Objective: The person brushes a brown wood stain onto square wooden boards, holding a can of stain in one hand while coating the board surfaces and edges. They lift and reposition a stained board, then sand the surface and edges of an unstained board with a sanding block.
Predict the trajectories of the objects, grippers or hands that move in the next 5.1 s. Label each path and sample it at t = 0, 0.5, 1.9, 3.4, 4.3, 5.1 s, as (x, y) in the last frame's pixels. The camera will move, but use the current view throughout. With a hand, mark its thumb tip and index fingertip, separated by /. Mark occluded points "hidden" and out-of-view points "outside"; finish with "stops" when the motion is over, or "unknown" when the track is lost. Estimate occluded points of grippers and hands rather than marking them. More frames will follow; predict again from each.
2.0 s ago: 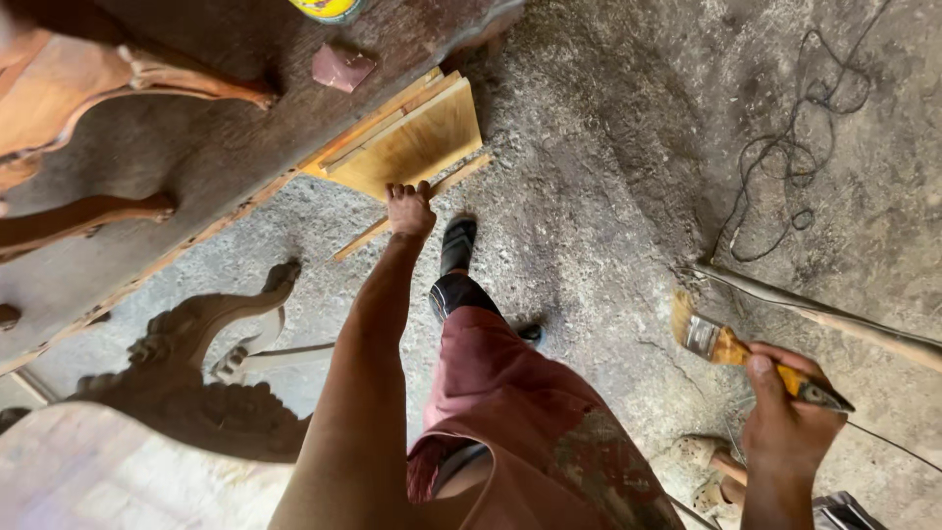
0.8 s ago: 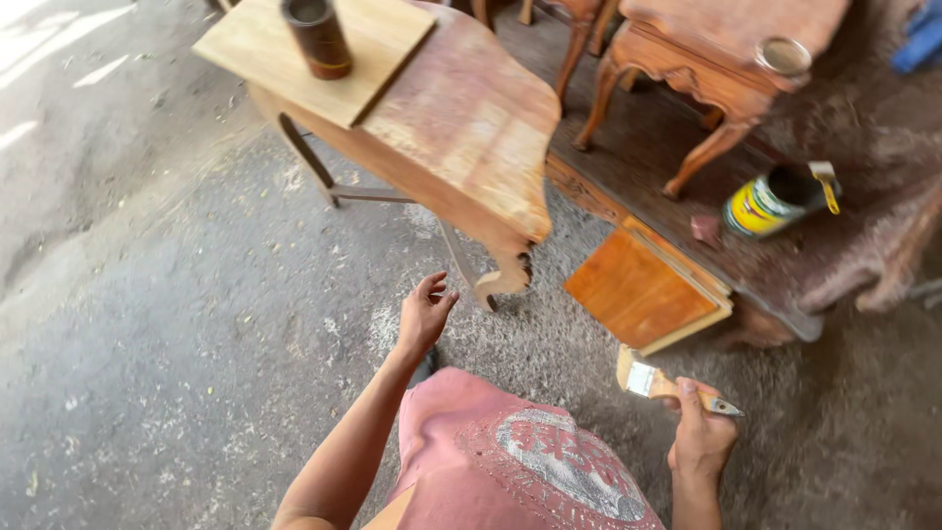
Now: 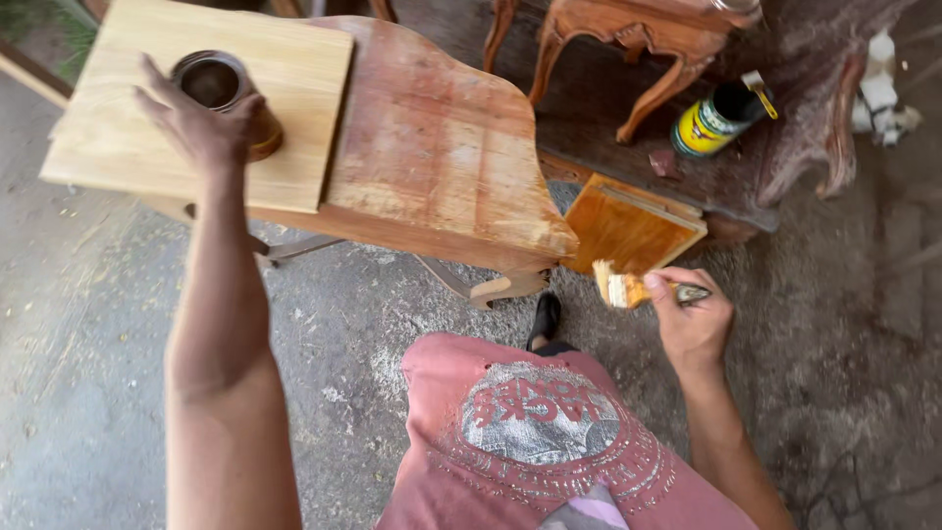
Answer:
paintbrush with orange handle: (645, 290) (693, 189) outside hidden hidden hidden
orange can of wood stain: (228, 103) (230, 111) outside hidden hidden hidden
unstained square wooden board: (203, 103) (203, 103) (203, 103) (203, 103) (242, 42) (373, 168)
reddish folded sandpaper: (664, 163) (664, 163) (664, 163) (617, 144) (549, 229) (561, 258)
left hand: (271, 101)/(124, 38) (261, 100)/(142, 34) outside (449, 177)/(427, 148) (246, 65)/(239, 55) (293, 208)/(303, 208)
right hand: (650, 279)/(657, 273) (710, 180)/(714, 177) outside (611, 135)/(623, 117) (556, 231)/(552, 201) (554, 265)/(559, 260)

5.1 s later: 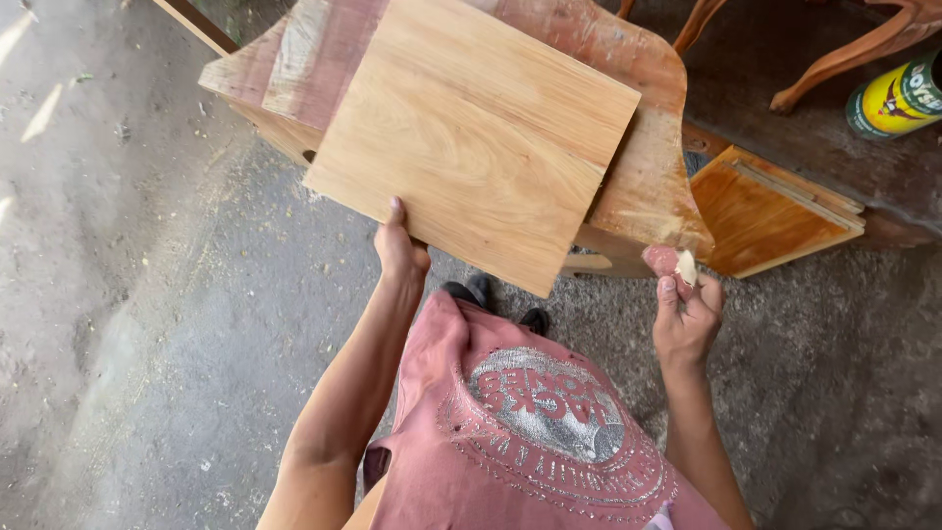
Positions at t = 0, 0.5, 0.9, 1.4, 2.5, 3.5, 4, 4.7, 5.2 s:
unstained square wooden board: (474, 140) (489, 152) (359, 44) (414, 101) (443, 114) (429, 104) (434, 109) (443, 102) (428, 97)
reddish folded sandpaper: (671, 265) (631, 262) (587, 232) (632, 278) (532, 235) (496, 220) (496, 225) (472, 311) (387, 395)
left hand: (391, 184)/(400, 179) (364, 195)/(376, 190) (276, 46)/(276, 15) (453, 278)/(471, 237) (407, 214)/(394, 168) (397, 208)/(380, 164) (400, 212)/(382, 169) (392, 210)/(392, 153) (383, 220)/(415, 163)
right hand: (664, 280)/(671, 273) (629, 264)/(634, 260) (579, 247)/(589, 235) (630, 275)/(630, 280) (529, 231)/(535, 227) (494, 221)/(500, 214) (493, 227)/(501, 219) (469, 316)/(480, 311) (388, 396)/(398, 391)

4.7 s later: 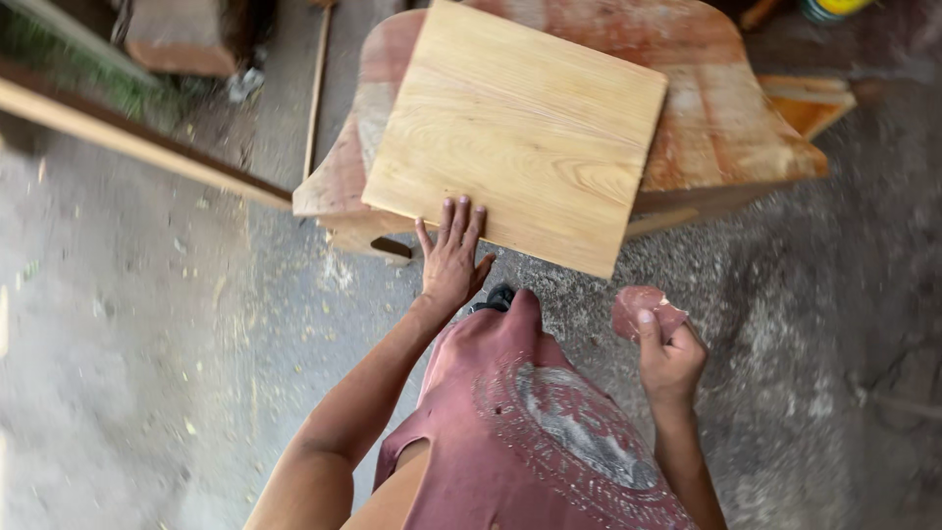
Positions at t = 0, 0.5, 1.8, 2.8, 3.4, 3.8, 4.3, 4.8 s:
unstained square wooden board: (515, 135) (503, 136) (522, 146) (522, 139) (523, 139) (524, 146) (575, 160) (559, 137)
reddish folded sandpaper: (643, 311) (615, 421) (451, 351) (469, 334) (486, 304) (540, 301) (597, 197) (589, 169)
left hand: (495, 256)/(479, 203) (493, 267)/(507, 202) (462, 85)/(449, 48) (463, 121)/(454, 44) (450, 202)/(463, 148) (445, 155)/(422, 107) (490, 176)/(442, 132) (472, 201)/(427, 180)
right hand: (646, 315)/(648, 307) (614, 423)/(618, 414) (440, 345)/(450, 345) (454, 330)/(460, 337) (472, 320)/(487, 302) (492, 299)/(512, 286) (563, 203)/(573, 174) (555, 184)/(569, 154)

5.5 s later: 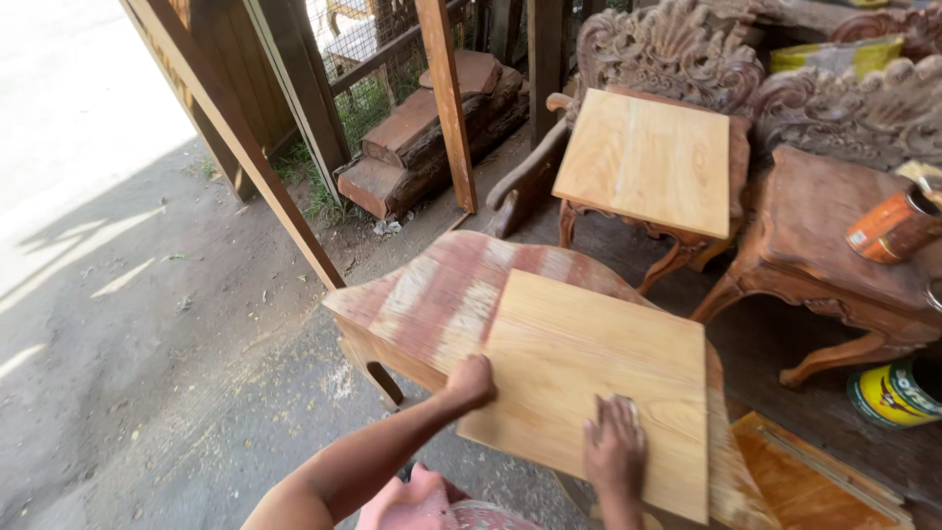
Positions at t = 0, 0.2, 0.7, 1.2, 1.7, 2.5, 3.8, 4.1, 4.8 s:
unstained square wooden board: (592, 386) (597, 385) (595, 381) (589, 382) (592, 380) (593, 352) (674, 343) (670, 316) (684, 291)
reddish folded sandpaper: (621, 412) (616, 412) (610, 410) (617, 414) (620, 420) (689, 464) (901, 348) (626, 285) (587, 252)
left hand: (492, 384)/(483, 368) (502, 392)/(474, 362) (499, 386)/(466, 355) (491, 402)/(464, 377) (488, 422)/(480, 392) (498, 392)/(494, 388) (548, 332)/(529, 316) (550, 306)/(531, 295) (570, 287)/(553, 266)
right hand: (588, 416)/(602, 390) (578, 413)/(597, 387) (566, 412)/(589, 384) (584, 406)/(595, 382) (588, 427)/(595, 398) (680, 471)/(685, 444) (787, 314)/(782, 277) (608, 324)/(620, 285) (613, 288)/(602, 265)

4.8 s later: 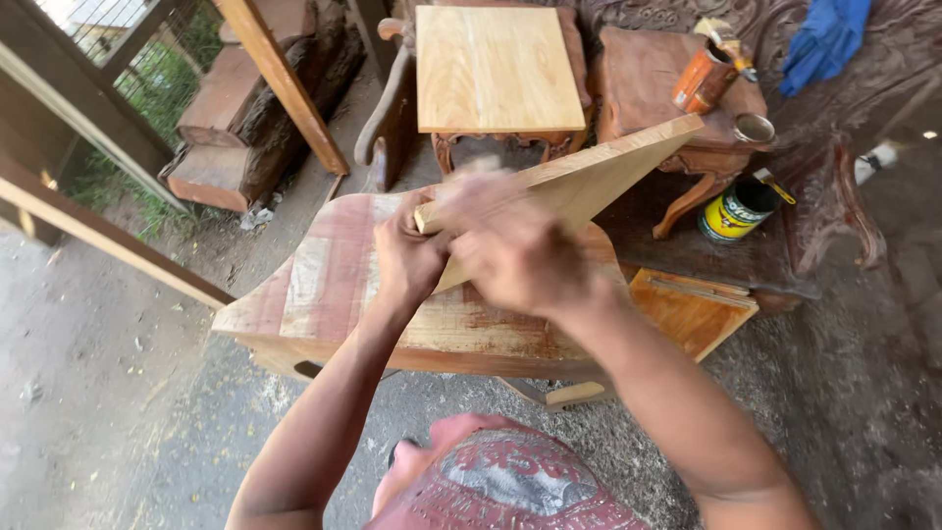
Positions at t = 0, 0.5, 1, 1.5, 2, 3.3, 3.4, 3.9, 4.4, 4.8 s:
unstained square wooden board: (567, 188) (572, 199) (560, 212) (546, 219) (453, 248) (510, 276) (531, 269) (530, 230) (539, 219) (519, 230)
reddish folded sandpaper: (474, 180) (436, 202) (545, 172) (660, 134) (634, 249) (612, 252) (641, 233) (597, 169) (468, 171) (515, 169)
left hand: (468, 219)/(444, 204) (467, 232)/(462, 216) (479, 242)/(462, 230) (481, 241)/(460, 226) (346, 227)/(346, 221) (410, 280)/(351, 259) (427, 278)/(369, 251) (431, 221)/(397, 212) (430, 215)/(405, 202) (428, 213)/(403, 203)
right hand: (508, 207)/(491, 188) (471, 232)/(446, 218) (540, 199)/(519, 182) (621, 152)/(608, 143) (627, 273)/(619, 246) (635, 285)/(624, 256) (649, 265)/(640, 231) (561, 204)/(559, 180) (458, 202)/(443, 175) (496, 203)/(481, 177)

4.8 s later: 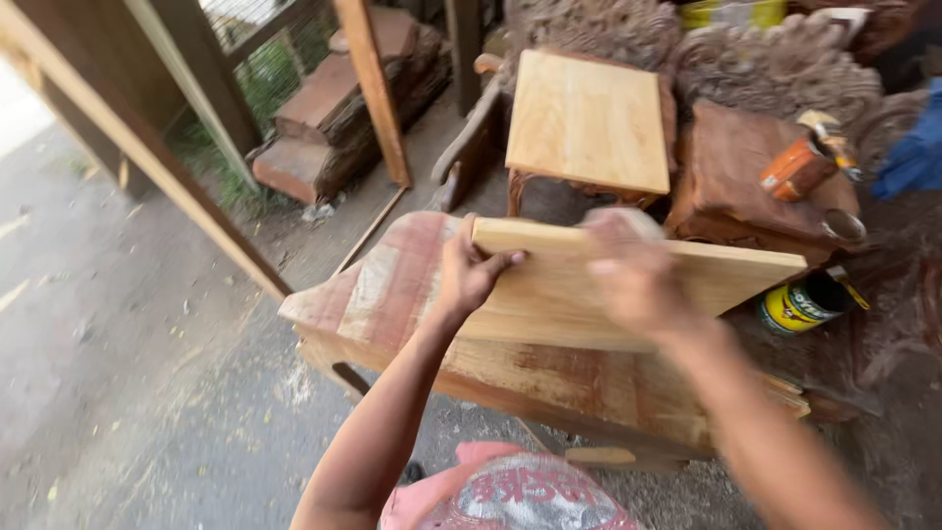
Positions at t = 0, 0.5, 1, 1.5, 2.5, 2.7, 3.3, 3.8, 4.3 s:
unstained square wooden board: (611, 287) (630, 289) (634, 289) (609, 294) (629, 294) (617, 288) (627, 290) (634, 299) (611, 297)
reddish folded sandpaper: (624, 227) (536, 215) (529, 226) (658, 253) (545, 239) (606, 242) (550, 239) (503, 245) (666, 253)
left hand: (521, 251)/(497, 236) (520, 251)/(497, 237) (517, 256)/(500, 235) (517, 262)/(496, 247) (510, 255)/(490, 243) (508, 256)/(487, 243) (524, 253)/(509, 236) (520, 259)/(513, 249) (515, 267)/(501, 251)
right hand: (595, 256)/(587, 227) (535, 240)/(526, 212) (536, 255)/(528, 226) (607, 268)/(601, 242) (547, 259)/(538, 235) (566, 264)/(556, 244) (554, 268)/(547, 242) (526, 283)/(516, 254) (631, 264)/(620, 229)

